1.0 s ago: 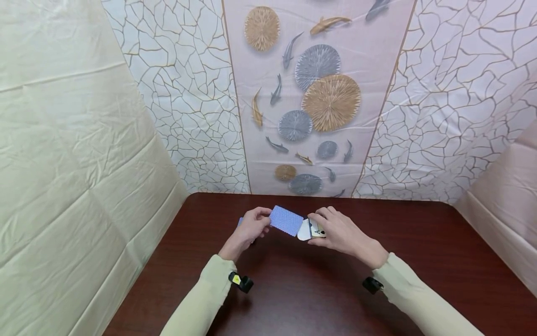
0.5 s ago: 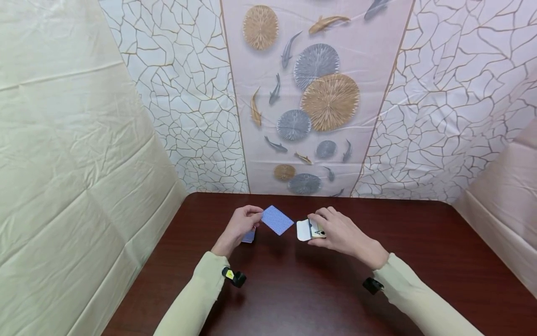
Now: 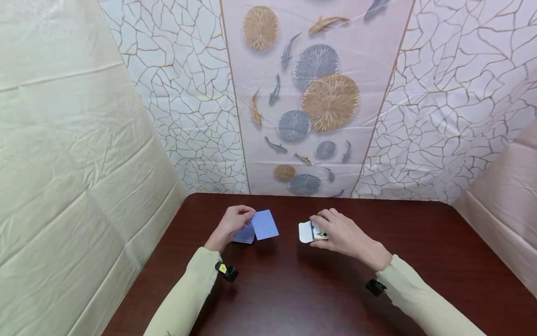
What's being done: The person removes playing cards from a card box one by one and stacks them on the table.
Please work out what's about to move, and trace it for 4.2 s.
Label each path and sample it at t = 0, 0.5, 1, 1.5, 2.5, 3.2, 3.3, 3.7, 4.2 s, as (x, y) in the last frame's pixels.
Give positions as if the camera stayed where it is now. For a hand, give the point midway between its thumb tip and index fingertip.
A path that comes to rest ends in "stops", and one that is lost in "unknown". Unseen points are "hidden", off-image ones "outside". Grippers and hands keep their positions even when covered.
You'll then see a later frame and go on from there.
blue-backed playing card: (264, 225) (253, 223) (248, 224) (245, 226) (245, 229) stops
left hand: (260, 212) (251, 210) (248, 210) (247, 212) (248, 216) (247, 210) (247, 209) (251, 209) (264, 211)

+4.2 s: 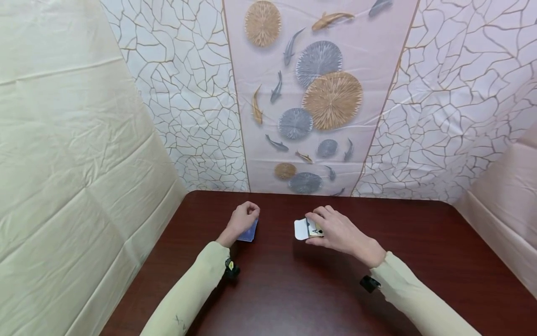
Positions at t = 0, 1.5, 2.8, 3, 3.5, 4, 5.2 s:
left hand: (264, 210) (293, 216) (309, 227) (309, 228) (308, 228) (308, 232) (298, 225)

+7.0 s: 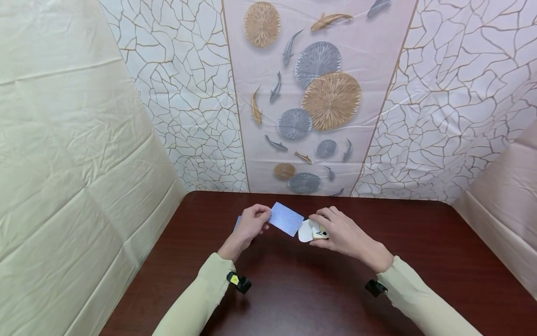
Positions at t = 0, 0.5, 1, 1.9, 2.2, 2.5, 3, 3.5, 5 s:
blue-backed playing card: (286, 219) (276, 221) (269, 220) (251, 223) (248, 221) (246, 221) (243, 223) (244, 224) (245, 228)
white playing card box: (319, 230) (324, 230) (327, 231) (338, 231) (341, 233) (344, 236) (348, 238) (352, 245) (357, 253)
left hand: (277, 211) (270, 208) (265, 206) (253, 206) (250, 205) (248, 205) (247, 207) (248, 209) (248, 214)
right hand: (314, 229) (319, 229) (323, 231) (336, 232) (339, 233) (344, 235) (348, 238) (352, 243) (355, 254)

